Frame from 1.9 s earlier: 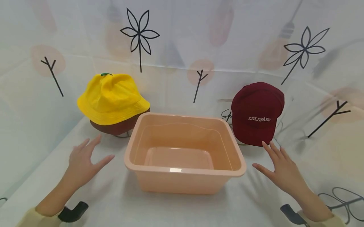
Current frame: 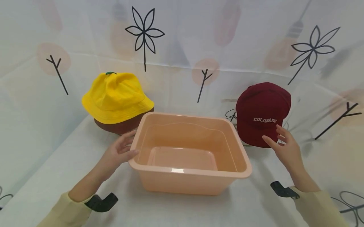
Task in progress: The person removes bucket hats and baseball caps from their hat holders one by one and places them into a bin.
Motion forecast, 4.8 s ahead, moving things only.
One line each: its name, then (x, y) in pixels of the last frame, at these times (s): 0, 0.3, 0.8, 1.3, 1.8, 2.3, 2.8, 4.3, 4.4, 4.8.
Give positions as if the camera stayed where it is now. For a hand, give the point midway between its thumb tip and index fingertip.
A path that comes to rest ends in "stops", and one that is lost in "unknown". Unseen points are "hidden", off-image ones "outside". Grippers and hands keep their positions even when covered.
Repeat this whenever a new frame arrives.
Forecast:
maroon COLORADO baseball cap: (263, 113) (263, 113) (263, 113) (263, 113) (263, 113) (262, 115) (266, 112) (276, 82) (276, 81) (263, 80)
right hand: (278, 131) (281, 124) (288, 114) (292, 110) (290, 107) (293, 108) (303, 103) (324, 66) (325, 61) (313, 55)

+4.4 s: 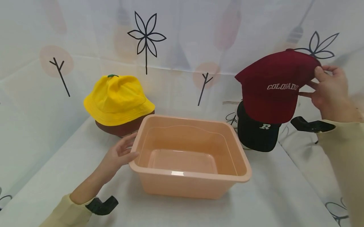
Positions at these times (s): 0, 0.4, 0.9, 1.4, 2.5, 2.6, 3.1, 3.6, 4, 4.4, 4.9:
maroon COLORADO baseball cap: (276, 84) (263, 84) (231, 91) (204, 107) (184, 147) (184, 149) (177, 156) (174, 160) (173, 161) (173, 161) (178, 159)
right hand: (324, 66) (312, 60) (273, 62) (238, 73) (193, 119) (190, 124) (177, 141) (173, 166) (173, 175) (173, 175) (173, 160)

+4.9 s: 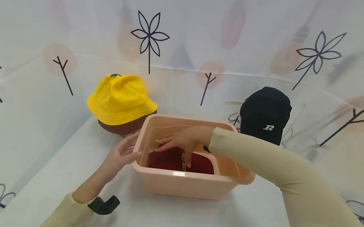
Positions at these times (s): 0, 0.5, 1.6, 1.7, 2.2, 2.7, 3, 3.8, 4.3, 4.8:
right hand: (175, 160) (185, 146) (241, 135) (245, 136) (264, 136) (279, 124) (287, 115) (296, 106) (290, 107) (296, 104)

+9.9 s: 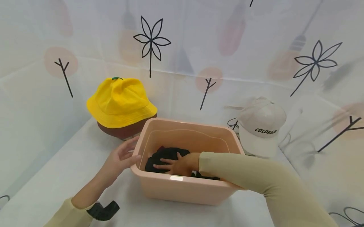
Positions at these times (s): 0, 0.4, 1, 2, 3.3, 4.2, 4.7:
right hand: (171, 185) (171, 185) (174, 166) (204, 152) (277, 130) (288, 117) (285, 115)

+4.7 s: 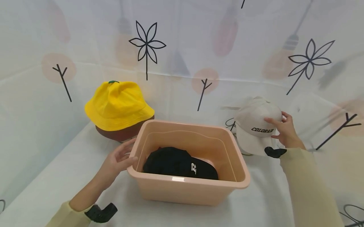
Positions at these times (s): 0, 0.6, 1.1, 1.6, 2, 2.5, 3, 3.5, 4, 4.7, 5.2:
white COLORADO baseball cap: (258, 124) (258, 125) (257, 125) (259, 125) (261, 124) (259, 122) (263, 126) (266, 124) (267, 119) (264, 122) (267, 121)
right hand: (281, 114) (280, 112) (279, 110) (283, 107) (286, 105) (285, 101) (290, 105) (293, 100) (295, 102) (295, 98) (293, 99)

